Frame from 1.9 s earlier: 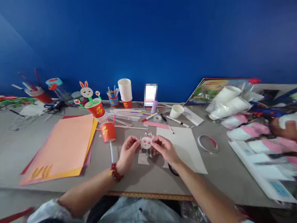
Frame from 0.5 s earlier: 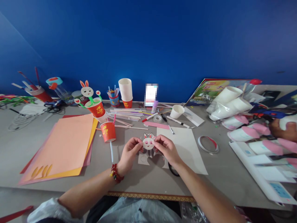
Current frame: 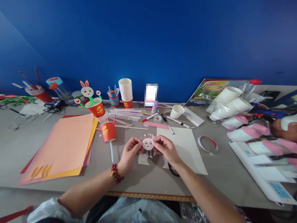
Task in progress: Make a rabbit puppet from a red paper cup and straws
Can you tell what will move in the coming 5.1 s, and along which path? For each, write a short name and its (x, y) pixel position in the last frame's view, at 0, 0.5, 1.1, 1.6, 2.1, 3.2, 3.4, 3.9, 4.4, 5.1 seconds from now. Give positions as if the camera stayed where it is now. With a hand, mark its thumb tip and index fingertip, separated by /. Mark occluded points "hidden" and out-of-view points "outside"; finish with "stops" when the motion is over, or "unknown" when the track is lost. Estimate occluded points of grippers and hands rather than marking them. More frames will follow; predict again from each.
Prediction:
white paper rabbit face: (148, 143) (148, 144) (150, 146) (150, 146) (149, 146) (149, 146) (150, 146) (149, 145) (156, 137) (159, 140)
left hand: (143, 142)/(141, 143) (142, 142)/(142, 144) (145, 143)/(144, 145) (146, 144)/(145, 146) (145, 144)/(145, 146) (145, 143)/(145, 146) (146, 143)/(145, 146) (145, 142)/(143, 144) (115, 122)/(118, 125) (112, 130)/(103, 122)
right hand: (153, 142)/(155, 146) (152, 143)/(155, 146) (152, 143)/(152, 144) (152, 143)/(153, 145) (152, 143)/(153, 145) (152, 142)/(152, 143) (152, 142)/(153, 144) (153, 142)/(154, 144) (160, 137)/(163, 141) (159, 138)/(162, 142)

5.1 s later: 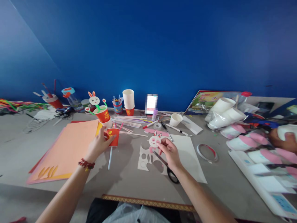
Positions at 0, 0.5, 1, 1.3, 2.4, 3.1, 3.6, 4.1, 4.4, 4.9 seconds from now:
white paper rabbit face: (155, 141) (161, 141) (162, 138) (162, 137) (160, 139) (158, 137) (158, 137) hidden hidden hidden
red paper cup with straws: (112, 137) (136, 153) (135, 158) (136, 159) (131, 146) (130, 144) (131, 135) stops
large white tape roll: (207, 153) (207, 153) (207, 153) (207, 153) (207, 153) (206, 151) (155, 144) (143, 143) (144, 141) (148, 141)
left hand: (115, 135)/(107, 127) (140, 161)/(121, 130) (133, 148)/(134, 143) (137, 150)/(136, 144) (131, 134)/(131, 134) (131, 134)/(131, 134) (134, 140)/(131, 127) (137, 153)/(142, 157) (139, 156)/(149, 155) (138, 152)/(137, 139)
right hand: (158, 143)/(160, 147) (163, 141)/(165, 144) (163, 139)/(165, 142) (163, 138)/(164, 141) (163, 143)/(166, 146) (204, 155)/(205, 158) (161, 146)/(157, 147) (153, 143)/(149, 136) (151, 142)/(149, 130) (155, 144)/(155, 136)

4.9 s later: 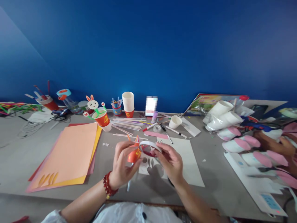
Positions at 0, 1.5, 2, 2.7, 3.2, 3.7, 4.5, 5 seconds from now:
red paper cup with straws: (134, 155) (134, 155) (134, 155) (139, 162) (143, 166) stops
large white tape roll: (150, 149) (140, 142) (113, 137) (117, 144) stops
left hand: (139, 160)/(139, 149) (141, 154)/(146, 152) (116, 143)/(118, 140) (137, 147)/(140, 138) (143, 144)/(145, 144) (144, 144)/(145, 144) (145, 146)/(145, 144) (146, 147)/(146, 146)
right hand: (157, 152)/(156, 144) (149, 153)/(148, 154) (152, 146)/(150, 139) (146, 153)/(139, 138) (155, 143)/(156, 146) (151, 144)/(151, 146) stops

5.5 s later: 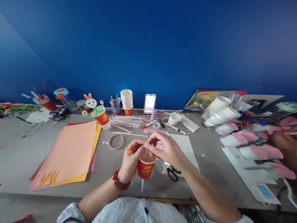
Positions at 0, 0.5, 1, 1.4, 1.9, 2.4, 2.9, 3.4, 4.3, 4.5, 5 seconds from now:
red paper cup with straws: (146, 166) (146, 173) (146, 172) (146, 161) (146, 157) (148, 158) (146, 160) (147, 153) (141, 155) (138, 152) (136, 153)
left hand: (146, 145)/(146, 144) (147, 147)/(147, 150) (148, 146)/(147, 149) (147, 138)/(146, 138) (146, 137)/(144, 138) (137, 129)/(147, 135) (147, 138)/(146, 137) (129, 132)/(144, 134) (141, 138)/(143, 139) (138, 136)/(139, 137) (135, 135)/(135, 136)
right hand: (148, 144)/(150, 144) (151, 152)/(153, 148) (151, 151)/(152, 146) (149, 138)/(152, 141) (148, 136)/(150, 138) (149, 138)/(152, 139) (148, 141)/(151, 140) (146, 133)/(150, 137) (143, 133)/(147, 137) (152, 128)/(154, 133) (154, 133)/(154, 135)

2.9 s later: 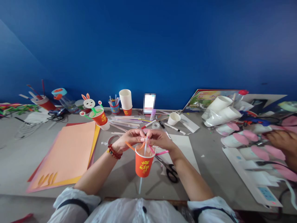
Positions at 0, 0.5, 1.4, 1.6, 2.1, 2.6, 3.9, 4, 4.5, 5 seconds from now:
red paper cup with straws: (144, 162) (145, 155) (139, 156) (136, 153) (134, 155) (135, 155) (140, 158) stops
left hand: (145, 140)/(144, 139) (127, 133)/(142, 135) (140, 140)/(141, 140) (136, 137)/(138, 138) (133, 136)/(134, 137) (136, 138)/(136, 139) (142, 147)/(149, 141) (142, 147)/(148, 141) (142, 146)/(148, 140) (138, 146)/(144, 141)
right hand: (147, 142)/(150, 142) (145, 134)/(149, 138) (142, 134)/(146, 138) (151, 129)/(153, 134) (153, 134)/(153, 135) (158, 133)/(157, 134) (149, 145)/(147, 145) (149, 144)/(147, 144) (149, 143)/(148, 144) (158, 141)/(157, 144)

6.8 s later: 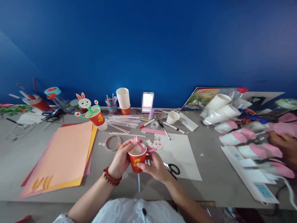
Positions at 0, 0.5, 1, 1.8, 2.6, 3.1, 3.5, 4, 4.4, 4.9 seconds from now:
red paper cup with straws: (138, 159) (135, 158) (130, 154) (131, 153) (134, 157) (135, 159) (133, 161) (134, 161) (134, 161) (135, 158)
purple glue stick: (151, 114) (151, 114) (151, 113) (158, 126) (154, 127) (151, 128) (149, 145) (144, 160) (146, 158) (145, 156)
left hand: (137, 142)/(139, 141) (132, 140)/(136, 138) (127, 136)/(131, 136) (128, 136)/(129, 136) (133, 139)/(134, 140) (133, 141)/(134, 142) (134, 143)/(136, 143) (138, 147)/(137, 146) (136, 145)/(138, 144) (138, 148)/(139, 146)
right hand: (138, 164)/(138, 148) (143, 159)/(141, 148) (150, 111)/(151, 110) (155, 126)/(155, 124) (155, 130)/(153, 125) (154, 130)/(152, 126) (152, 144)/(153, 143) (146, 155)/(144, 158) (146, 154)/(144, 155) (147, 154)/(147, 153)

